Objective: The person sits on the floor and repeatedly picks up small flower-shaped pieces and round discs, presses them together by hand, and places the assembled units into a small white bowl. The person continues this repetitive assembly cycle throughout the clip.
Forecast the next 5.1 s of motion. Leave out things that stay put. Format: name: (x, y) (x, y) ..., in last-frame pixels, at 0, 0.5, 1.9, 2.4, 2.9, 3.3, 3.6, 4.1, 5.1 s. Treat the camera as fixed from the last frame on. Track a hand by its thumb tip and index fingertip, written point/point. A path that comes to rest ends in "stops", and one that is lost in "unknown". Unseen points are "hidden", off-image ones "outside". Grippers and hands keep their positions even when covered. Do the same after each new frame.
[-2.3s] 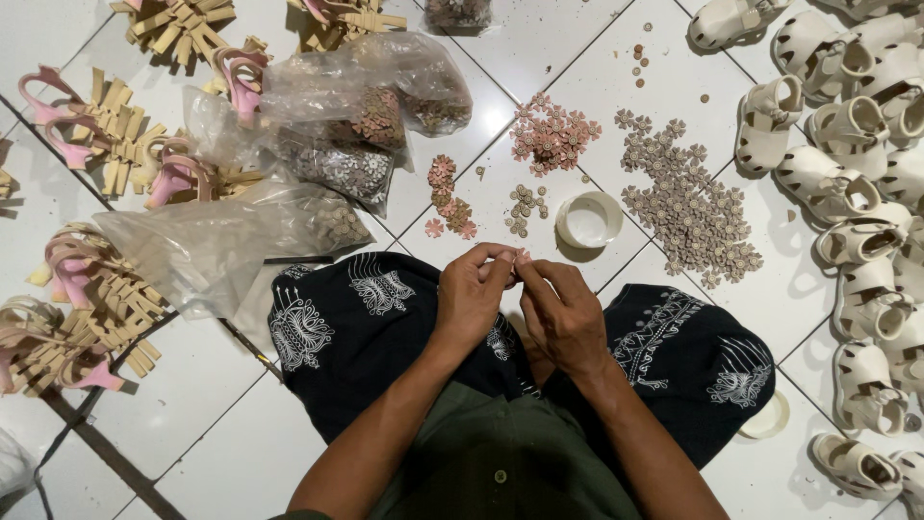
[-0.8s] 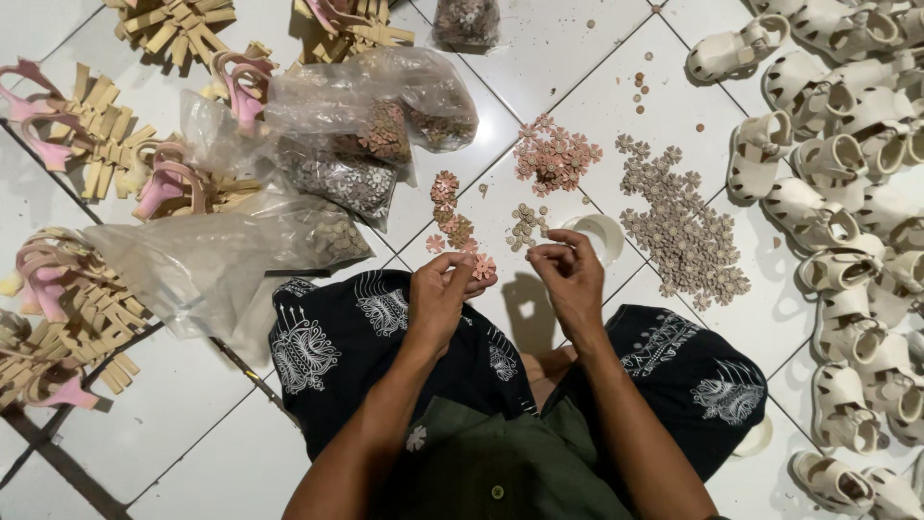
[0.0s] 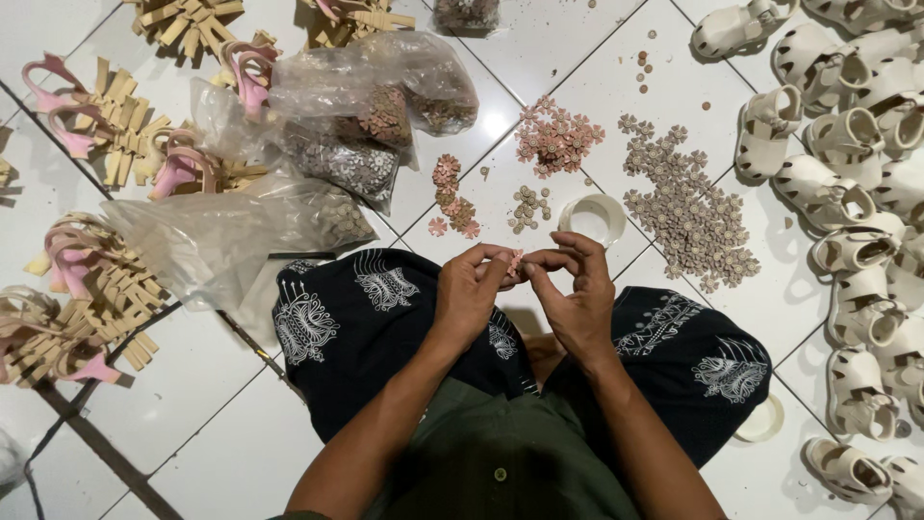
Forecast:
pink flower-shaped piece: (515, 263) (523, 268) (516, 279) (529, 279) (517, 280) (525, 279) (529, 279) (575, 153) hidden
left hand: (507, 254)/(516, 258) (510, 259)/(525, 262) (499, 253)/(524, 266) (527, 279)/(528, 273) (503, 252)/(528, 269) (519, 272)/(526, 270) (525, 274)/(527, 272) (483, 264)/(480, 250) (444, 232)/(446, 230)
right hand: (529, 268)/(555, 235) (556, 258)/(568, 233) (529, 270)/(553, 236) (540, 273)/(558, 239) (532, 273)/(555, 239) (539, 273)/(557, 240) (537, 276)/(554, 241) (581, 143)/(604, 116) (472, 229)/(480, 190)

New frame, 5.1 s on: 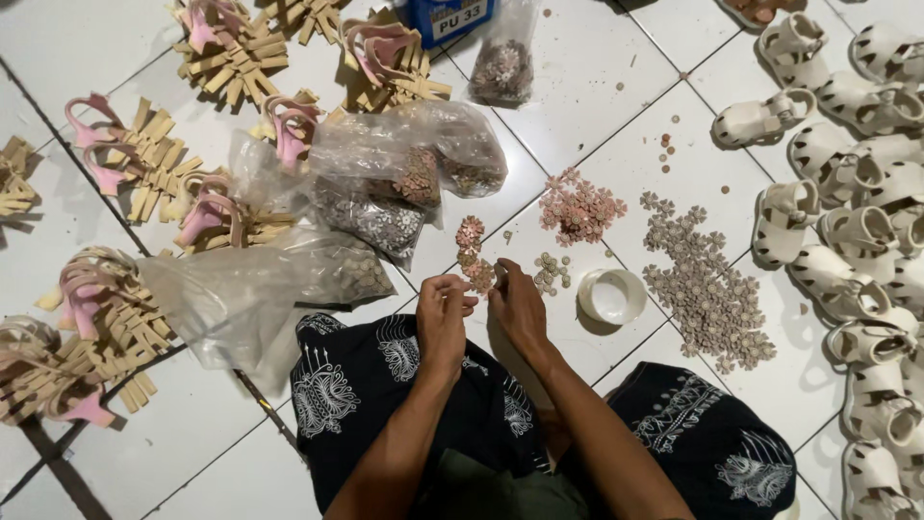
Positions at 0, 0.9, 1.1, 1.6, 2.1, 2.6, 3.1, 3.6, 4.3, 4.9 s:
pink flower-shaped piece: (481, 282) (499, 305) (494, 304) (499, 299) (514, 302) (526, 314) (528, 316) (512, 311) (508, 313) (487, 298)
left hand: (457, 284)/(459, 282) (499, 296)/(500, 291) (493, 296)/(492, 287) (494, 296)/(495, 293) (503, 299)/(510, 300) (515, 312)/(522, 310) (517, 315)/(524, 312) (500, 307)/(507, 307) (500, 306)/(506, 306) (477, 295)/(484, 293)
right hand: (485, 282)/(496, 246) (578, 306)/(601, 282) (565, 305)/(591, 283) (565, 305)/(590, 287) (573, 324)/(576, 309) (534, 344)/(532, 317) (534, 346)/(533, 321) (569, 332)/(589, 305) (531, 333)/(539, 294) (523, 332)/(549, 287)

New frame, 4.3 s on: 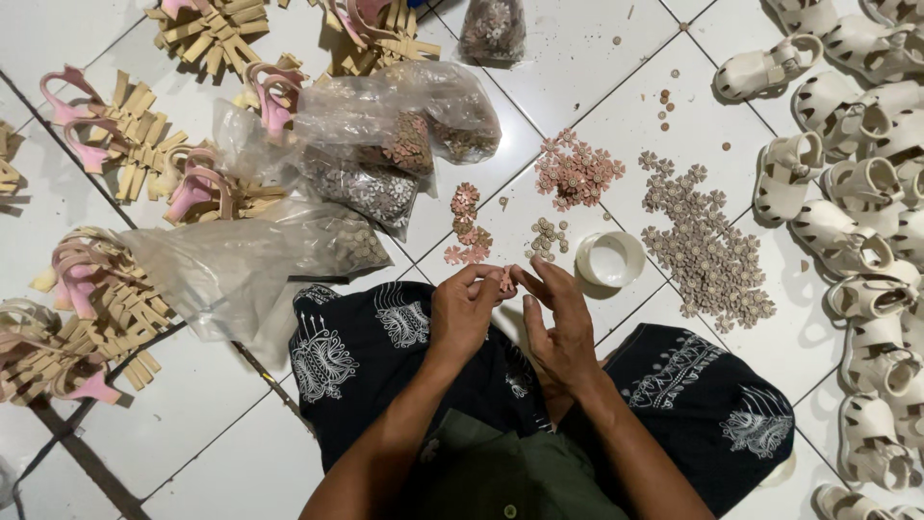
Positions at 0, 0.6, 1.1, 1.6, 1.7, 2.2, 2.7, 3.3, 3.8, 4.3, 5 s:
pink flower-shaped piece: (507, 282) (485, 268) (483, 269) (484, 271) (483, 271) (502, 275) (510, 279) (528, 287) (533, 293) (534, 301) (535, 305)
small beige round disc: hidden hidden hidden hidden hidden (565, 279) (563, 292) (536, 290) (533, 293) (534, 301) (535, 305)
left hand: (498, 275)/(504, 276) (475, 265)/(482, 263) (471, 264)/(479, 262) (473, 269)/(482, 269) (473, 267)/(481, 266) (490, 271)/(499, 271) (497, 275)/(505, 276) (517, 283)/(524, 280) (522, 287)/(532, 287) (523, 295)/(533, 300) (524, 297)/(533, 301)
right hand: (529, 301)/(536, 261) (523, 301)/(547, 255) (530, 267)/(541, 239) (525, 257)/(518, 230) (520, 258)/(533, 231) (570, 282)/(591, 247) (569, 294)/(597, 253) (545, 301)/(576, 263) (558, 293)/(586, 261) (554, 297)/(572, 261) (553, 300)/(571, 264)

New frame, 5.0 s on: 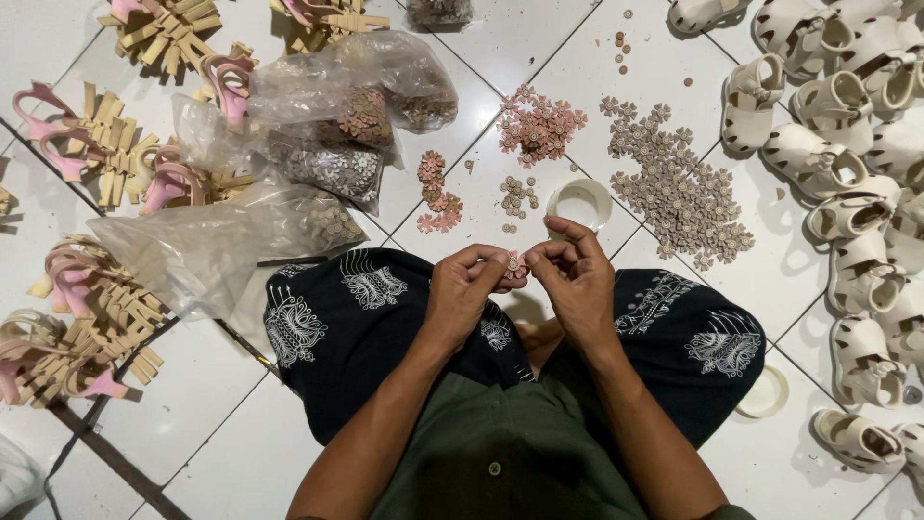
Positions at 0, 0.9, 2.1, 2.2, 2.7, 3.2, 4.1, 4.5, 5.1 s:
pink flower-shaped piece: (515, 266) (520, 270) (516, 269) (515, 271) (523, 272) (522, 272) (533, 121) hidden hidden
left hand: (503, 258)/(514, 263) (516, 266)/(521, 262) (479, 245)/(517, 264) (482, 252)/(518, 269) (519, 274)/(522, 268) (520, 270)/(521, 260) (505, 259)/(506, 253) (493, 234)/(491, 262) (508, 214)/(532, 220)
right hand: (531, 258)/(547, 222) (529, 263)/(544, 226) (522, 270)/(544, 231) (519, 272)/(542, 232) (540, 265)/(549, 235) (532, 268)/(545, 234) (546, 137)/(543, 98) (606, 226)/(618, 196) (550, 301)/(562, 220)

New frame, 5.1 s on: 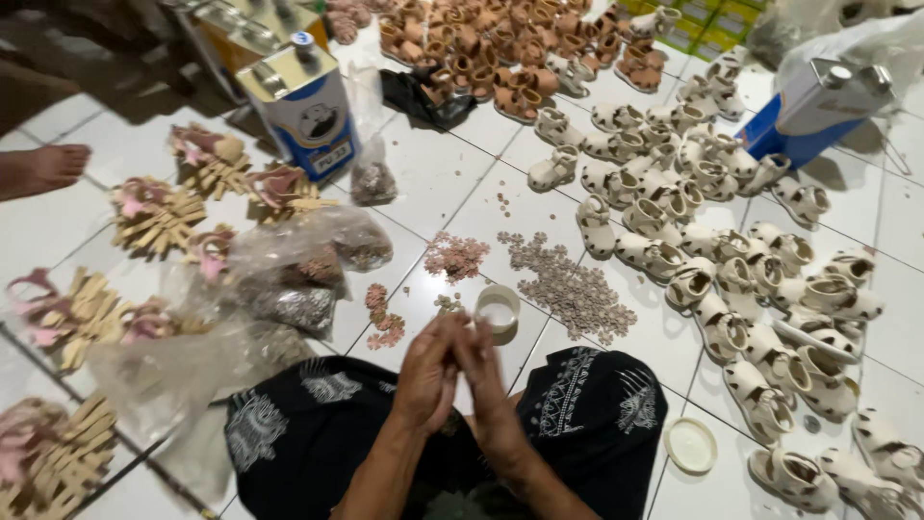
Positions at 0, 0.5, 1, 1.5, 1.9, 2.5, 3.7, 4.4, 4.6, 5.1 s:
pink flower-shaped piece: hidden hidden hidden hidden hidden hidden (443, 377) (424, 390) (423, 393) (441, 378)
left hand: (443, 325)/(465, 328) (497, 350)/(503, 334) (473, 382)/(478, 388) (443, 377)/(446, 391) (418, 376)/(426, 379) (415, 367)/(423, 360) (439, 373)/(439, 372) (418, 388)/(423, 381) (419, 384)/(425, 383) (429, 374)/(436, 374)
right hand: (484, 376)/(485, 318) (467, 444)/(506, 352) (451, 455)/(474, 373) (452, 428)/(464, 367) (448, 347)/(457, 312) (411, 336)/(411, 301) (442, 373)/(456, 332) (479, 335)/(495, 319) (482, 338)/(500, 329) (492, 353)/(494, 342)

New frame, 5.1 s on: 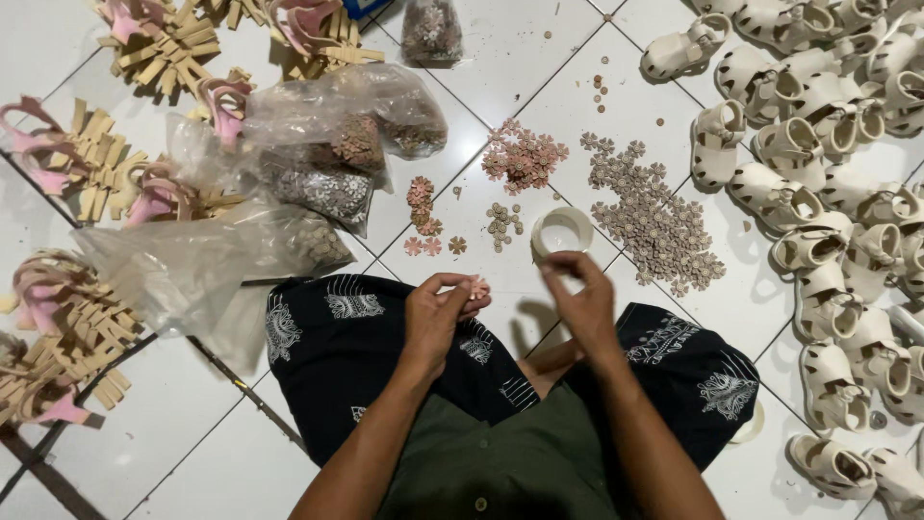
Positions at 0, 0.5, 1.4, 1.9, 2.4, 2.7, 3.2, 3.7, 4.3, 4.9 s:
pink flower-shaped piece: (478, 287) (489, 285) (493, 285) (480, 291) (456, 297) (464, 298) (457, 297) (479, 286) (488, 287) (497, 292)
small beige round disc: hidden hidden hidden hidden hidden hidden (499, 242) (514, 268) (491, 289) (498, 292)
left hand: (466, 282)/(473, 280) (479, 278)/(491, 280) (484, 287)/(493, 288) (467, 287)/(480, 291) (442, 292)/(458, 298) (449, 295)/(463, 300) (445, 292)/(460, 296) (466, 282)/(477, 286) (479, 283)/(494, 288) (487, 289)/(502, 292)
right hand: (538, 273)/(543, 260) (505, 302)/(503, 277) (503, 315)/(493, 286) (538, 285)/(551, 256) (503, 244)/(516, 219) (503, 242)/(510, 219) (496, 245)/(505, 221) (518, 273)/(529, 245) (498, 298)/(513, 265) (502, 307)/(521, 273)

